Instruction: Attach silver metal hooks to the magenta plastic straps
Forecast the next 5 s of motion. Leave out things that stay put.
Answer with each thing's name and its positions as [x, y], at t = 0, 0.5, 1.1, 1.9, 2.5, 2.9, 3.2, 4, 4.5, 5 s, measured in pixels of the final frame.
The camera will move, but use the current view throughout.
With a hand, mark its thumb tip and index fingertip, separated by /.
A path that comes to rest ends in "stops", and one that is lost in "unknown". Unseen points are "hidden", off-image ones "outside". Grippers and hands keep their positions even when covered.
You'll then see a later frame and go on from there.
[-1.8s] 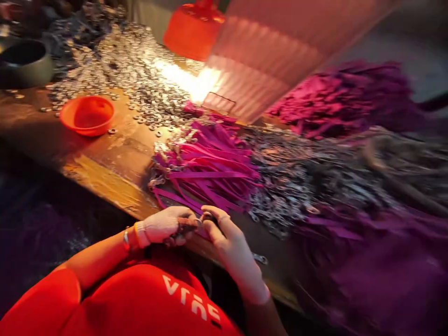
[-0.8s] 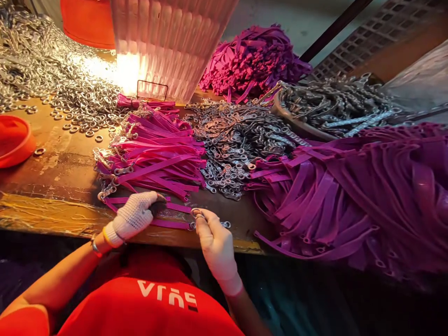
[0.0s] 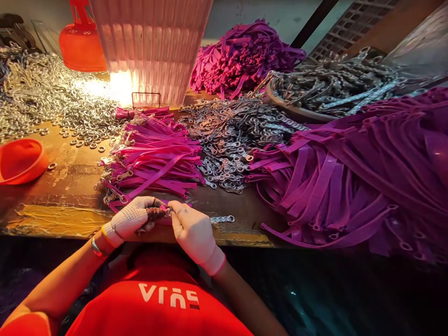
handful of metal rings: [148, 222] hidden hidden [152, 219] [155, 214] [146, 219] [153, 218] hidden hidden hidden
silver chain hook piece: [169, 211] [170, 206] [172, 219] [201, 219] stops
silver chain hook piece: hidden hidden hidden hidden hidden [214, 155] [176, 186] [178, 211] [182, 209] [188, 207]
magenta plastic strap: [161, 207] [163, 207] [165, 222] [173, 222] stops
left hand: [166, 209]/[164, 213] [163, 220]/[169, 221] [166, 224]/[165, 229] [169, 201]/[171, 200] [165, 193]/[172, 199] [163, 197]/[164, 204] [165, 193]/[169, 196] [171, 221]/[173, 214] [174, 221]/[173, 221] [178, 201]/[182, 202]
right hand: [174, 212]/[168, 205] [175, 213]/[172, 208] [176, 226]/[177, 223] [228, 151]/[226, 150] [215, 154]/[215, 151] [215, 152]/[212, 150] [180, 187]/[175, 179] [178, 215]/[176, 214] [180, 224]/[185, 228] unknown

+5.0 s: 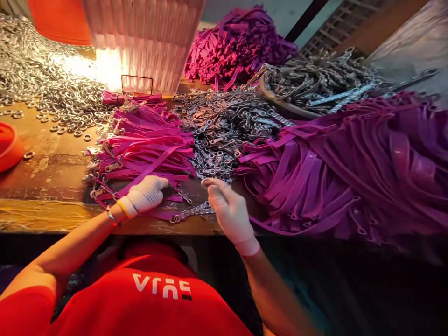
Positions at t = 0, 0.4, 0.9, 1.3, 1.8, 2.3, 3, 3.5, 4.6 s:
handful of metal rings: hidden hidden hidden hidden hidden [147, 198] [151, 216] [151, 223] [145, 227]
silver chain hook piece: [178, 200] [186, 197] [172, 196] [176, 200] [202, 191] stops
silver chain hook piece: hidden hidden hidden hidden hidden hidden hidden [204, 149] [167, 210]
left hand: [169, 194]/[173, 195] [170, 199]/[176, 201] [169, 203]/[164, 209] [173, 203]/[167, 210] [162, 201]/[165, 206] [155, 176]/[163, 184] [168, 196]/[165, 210] [172, 201]/[169, 209] [168, 209]/[166, 217]

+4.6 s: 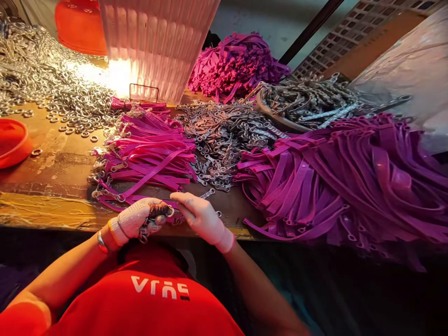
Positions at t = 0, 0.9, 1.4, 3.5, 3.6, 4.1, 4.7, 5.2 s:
handful of metal rings: [149, 225] [151, 232] hidden hidden hidden [140, 199] [150, 203] [152, 207]
silver chain hook piece: [170, 210] [169, 217] [177, 202] [191, 211] stops
silver chain hook piece: hidden hidden hidden hidden hidden hidden [229, 138] [206, 160]
magenta plastic strap: hidden [153, 173] [182, 146] [163, 185] [175, 178] stops
left hand: [171, 209]/[169, 216] [171, 212]/[166, 221] [182, 149]/[180, 150] [120, 184]/[123, 185] [124, 185]/[126, 186] [153, 183]/[156, 180] [164, 185]/[164, 195] [170, 185]/[169, 194]
right hand: [178, 207]/[168, 198] [169, 222]/[167, 229] [181, 206]/[176, 195] [201, 183]/[204, 183] [206, 176]/[207, 177] [251, 122]/[252, 121] [231, 129]/[230, 126] [211, 141]/[208, 141]

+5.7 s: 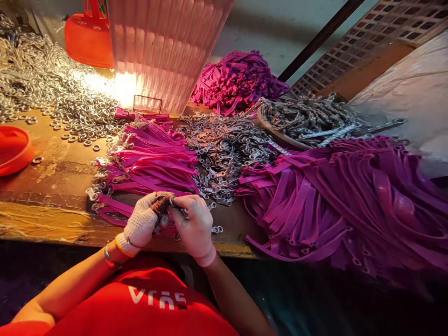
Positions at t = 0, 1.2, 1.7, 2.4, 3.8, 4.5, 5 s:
handful of metal rings: [160, 222] [151, 253] [148, 254] [82, 230] [114, 224] [130, 228] [142, 231]
silver chain hook piece: [175, 204] [171, 243] [166, 240] [152, 209] hidden [176, 192] [163, 201]
left hand: [169, 197]/[173, 200] [172, 231]/[163, 245] [163, 233]/[159, 244] [100, 217]/[102, 222] [124, 195]/[134, 208] [146, 201]/[155, 206] [163, 214]/[163, 228]
right hand: [172, 207]/[172, 206] [177, 229]/[168, 227] [172, 225]/[168, 220] [151, 201]/[151, 195] [146, 180]/[142, 176] [175, 194]/[168, 190] [165, 209]/[158, 196]

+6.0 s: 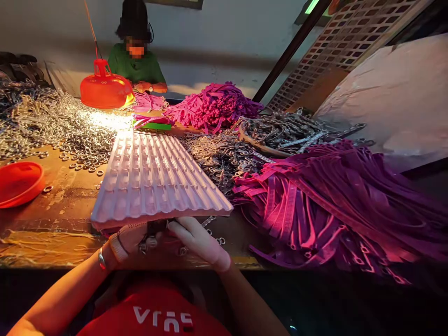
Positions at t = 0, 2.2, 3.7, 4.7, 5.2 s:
translucent ribbed plastic panel: [158, 177] [151, 44] [158, 66] stops
silver chain hook piece: hidden [152, 47] [187, 228] [170, 223] [171, 229]
magenta plastic strap: hidden hidden [188, 208] [167, 228] [168, 228]
right hand: [169, 222]/[164, 228] [152, 52]/[154, 60] [192, 230]/[184, 225] [170, 230]/[167, 217] [171, 229]/[177, 226]

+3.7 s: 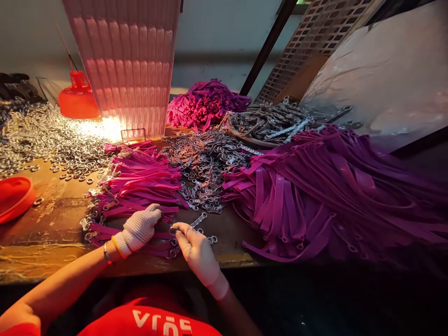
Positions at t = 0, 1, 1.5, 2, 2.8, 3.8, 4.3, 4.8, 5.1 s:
handful of metal rings: hidden hidden hidden [105, 237] [140, 232] [146, 241] [149, 245] hidden hidden
silver chain hook piece: [174, 231] [158, 226] [160, 233] [183, 233] [183, 233] hidden hidden hidden hidden
silver chain hook piece: hidden hidden hidden hidden [207, 159] [156, 228] [158, 236] [181, 228] [173, 227]
magenta plastic strap: [165, 211] [139, 233] [140, 233] [147, 215] [147, 215] hidden hidden hidden hidden
left hand: [157, 219]/[162, 219] [150, 234]/[151, 239] [137, 230]/[143, 234] [119, 212]/[125, 206] [147, 204]/[160, 213] [159, 234]/[156, 240] [155, 241]/[154, 243] [164, 185]/[167, 183] [162, 173]/[165, 175]
right hand: [178, 231]/[170, 228] [157, 234]/[154, 221] [158, 232]/[165, 229] [196, 193]/[201, 194] [207, 157]/[204, 156] [161, 232]/[157, 225] [161, 241]/[163, 244] [179, 230]/[175, 234] [175, 230]/[169, 222]

